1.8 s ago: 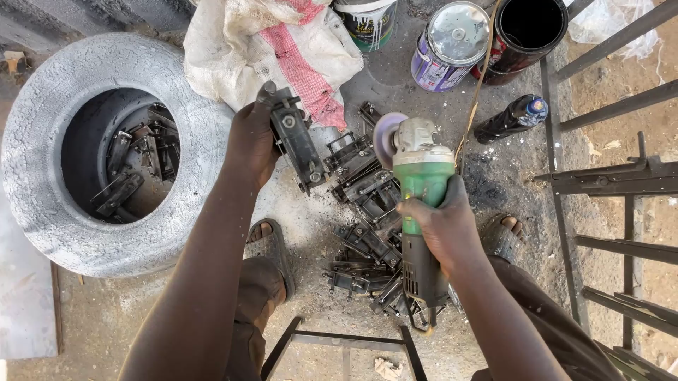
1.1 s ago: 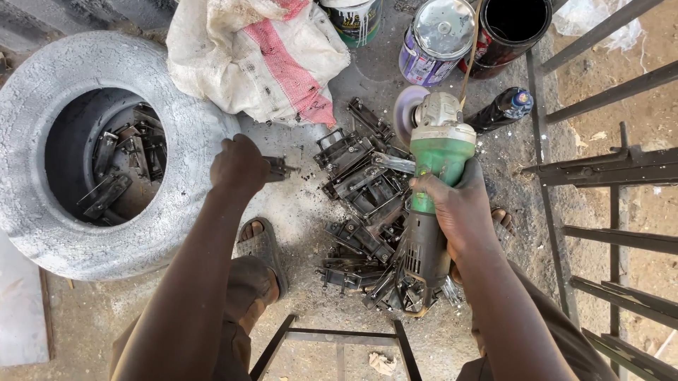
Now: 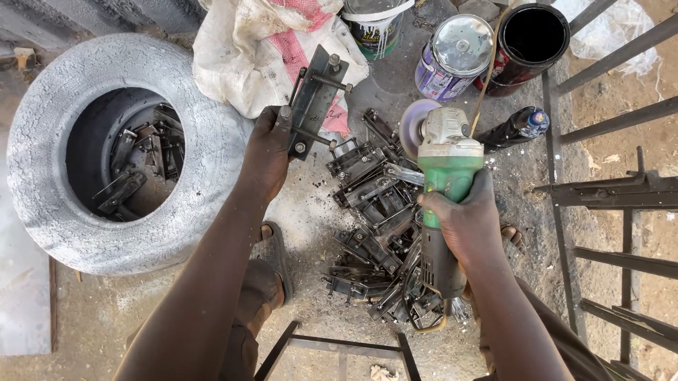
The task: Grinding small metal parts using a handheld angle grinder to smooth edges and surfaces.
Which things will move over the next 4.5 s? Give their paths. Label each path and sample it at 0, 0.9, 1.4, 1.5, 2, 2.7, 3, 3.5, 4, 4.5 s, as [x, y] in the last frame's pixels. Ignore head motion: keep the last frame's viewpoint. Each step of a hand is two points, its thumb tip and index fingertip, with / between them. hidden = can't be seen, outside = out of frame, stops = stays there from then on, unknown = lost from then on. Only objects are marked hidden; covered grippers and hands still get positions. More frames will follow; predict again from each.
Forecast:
green angle grinder: [445, 193] [445, 194] [448, 193] [438, 193] [406, 198] [404, 198] [406, 195] [407, 193] [416, 196] [423, 190]
metal bracket with two bolts: [314, 103] [320, 169] [298, 130] [307, 135] [337, 146] [335, 146] [342, 147] [342, 142] [350, 148] [354, 153]
left hand: [289, 106]/[297, 117] [300, 162]/[297, 154] [275, 135]/[270, 126] [281, 137]/[281, 129] [301, 145]/[303, 140] [310, 145]/[312, 137] [317, 146]/[318, 135] [316, 143]/[314, 131] [319, 148]/[321, 136] [326, 150]/[327, 138]
right hand: [417, 197]/[452, 180] [412, 195]/[448, 178] [418, 195]/[452, 176] [414, 202]/[448, 179] [387, 217]/[418, 189] [386, 221]/[415, 192] [389, 216]/[419, 187] [397, 216]/[421, 183] [399, 221]/[427, 185] [403, 213]/[430, 180]

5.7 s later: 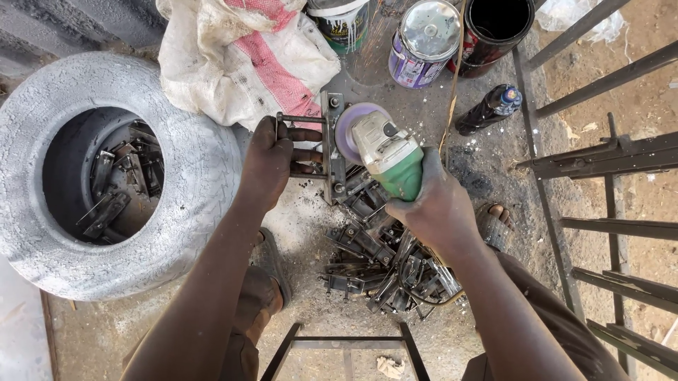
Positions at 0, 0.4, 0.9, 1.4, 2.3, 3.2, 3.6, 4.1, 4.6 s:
green angle grinder: [403, 178] [398, 182] [397, 185] [398, 189] [410, 178] [435, 173] [427, 180] [416, 182] [449, 180]
metal bracket with two bolts: [328, 147] [324, 149] [319, 149] [320, 148] [331, 163] [337, 166] [305, 151] [74, 153] [138, 173]
left hand: [291, 145]/[289, 134] [290, 146]/[288, 134] [287, 148]/[283, 135] [289, 144]/[288, 135] [301, 152]/[302, 144] [305, 160]/[299, 151] [287, 151]/[286, 146] [101, 129]/[64, 101] [291, 288]/[337, 282]
right hand: [388, 207]/[410, 163] [386, 207]/[408, 166] [379, 217]/[400, 173] [388, 210]/[409, 173] [396, 200]/[419, 169] [406, 182]/[439, 155] [394, 181]/[427, 160] [390, 183]/[415, 157] [429, 181]/[452, 155]

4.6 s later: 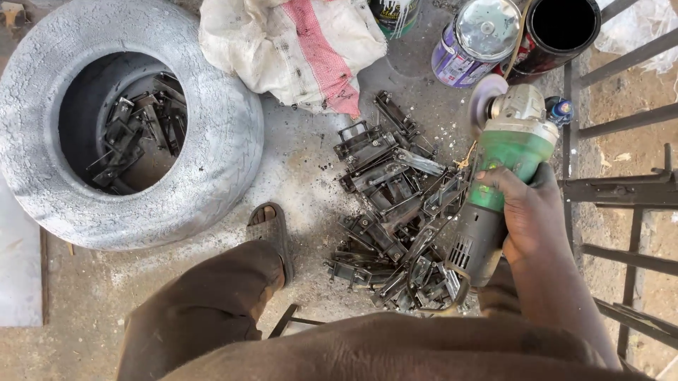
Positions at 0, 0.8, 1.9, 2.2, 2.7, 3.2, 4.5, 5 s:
green angle grinder: [500, 180] [519, 189] [483, 197] [458, 195] [443, 195] [414, 206] [406, 212] [403, 211]
rusty metal bracket with bolts: hidden hidden [324, 116] [334, 92] [322, 100] [319, 107] [336, 122] [337, 120]
left hand: [422, 253]/[438, 259] [387, 208]/[383, 198] [293, 104]/[326, 101] [282, 46]/[339, 59] [325, 91]/[325, 94] [297, 80]/[317, 97] [325, 86]/[353, 93] [327, 78]/[357, 88]
right hand: [480, 177]/[507, 154] [505, 172]/[521, 166] [468, 175]/[483, 170] [446, 181]/[462, 174] [431, 181]/[446, 174] [389, 213]/[405, 169] [387, 222]/[396, 174] [387, 217]/[393, 175]

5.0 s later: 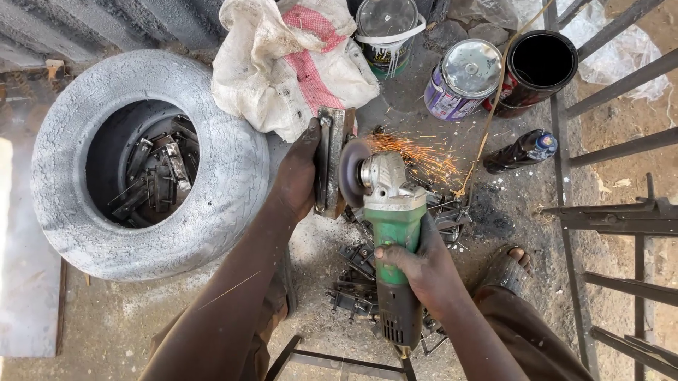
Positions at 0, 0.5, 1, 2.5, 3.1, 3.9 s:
green angle grinder: [395, 243] [400, 242] [401, 245] [403, 235] [403, 242] [401, 229]
rusty metal bracket with bolts: [333, 162] [335, 172] [338, 176] [329, 173] [329, 173] [327, 178]
left hand: [323, 127]/[350, 134] [326, 145]/[348, 154] [324, 145]/[350, 151] [333, 136]/[345, 132] [321, 140]/[337, 150] [324, 144]/[338, 153]
right hand: [379, 250]/[386, 210] [388, 247]/[390, 216] [387, 251]/[392, 215] [376, 251]/[400, 215] [379, 254]/[392, 218] [379, 250]/[400, 208]

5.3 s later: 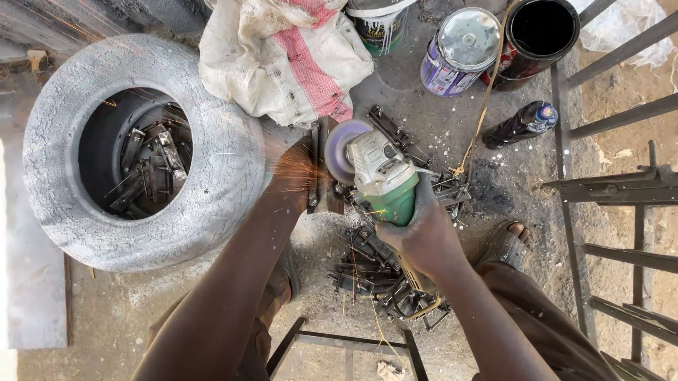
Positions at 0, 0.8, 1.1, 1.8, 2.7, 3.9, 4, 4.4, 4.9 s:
green angle grinder: [395, 206] [394, 204] [394, 207] [394, 204] [391, 209] [391, 213] [388, 216] [381, 224] [382, 223]
rusty metal bracket with bolts: [323, 166] [322, 165] [322, 166] [319, 159] [293, 145] [300, 131] [292, 127] stops
left hand: [309, 128]/[327, 137] [304, 131]/[322, 140] [303, 128]/[323, 137] [294, 126]/[314, 135] [272, 124]/[294, 126] [284, 102]/[299, 119] [273, 104]/[285, 118] stops
right hand: [378, 232]/[397, 187] [380, 230]/[399, 182] [380, 231]/[399, 183] [383, 235]/[401, 183] [379, 230]/[403, 187] [379, 235]/[402, 202] [376, 242]/[396, 208] [371, 248]/[388, 212] [367, 248]/[391, 214]

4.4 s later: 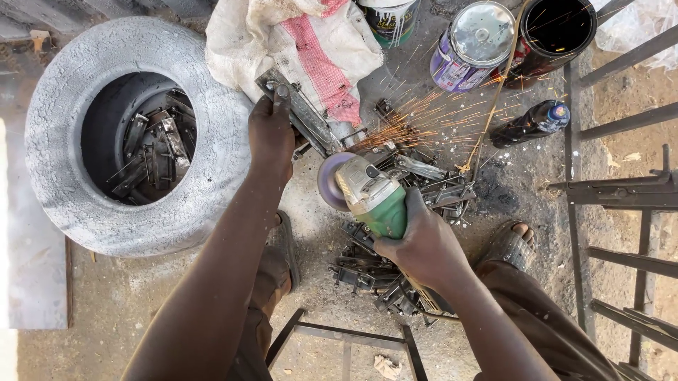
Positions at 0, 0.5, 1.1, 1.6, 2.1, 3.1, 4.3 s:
green angle grinder: [388, 218] [389, 217] [387, 218] [392, 214] [391, 217] [410, 203] [448, 180]
rusty metal bracket with bolts: [300, 113] [300, 114] [302, 114] [305, 113] [307, 116] [317, 122] [370, 182]
left hand: [280, 90]/[293, 105] [279, 92]/[291, 109] [283, 94]/[296, 108] [287, 92]/[299, 108] [287, 97]/[297, 109] [301, 99]/[311, 111] [383, 185]/[372, 146]
right hand: [377, 242]/[394, 206] [373, 242]/[398, 208] [375, 245]/[397, 210] [378, 242]/[402, 208] [377, 246]/[398, 209] [396, 227]/[420, 191] [428, 197]/[464, 170]

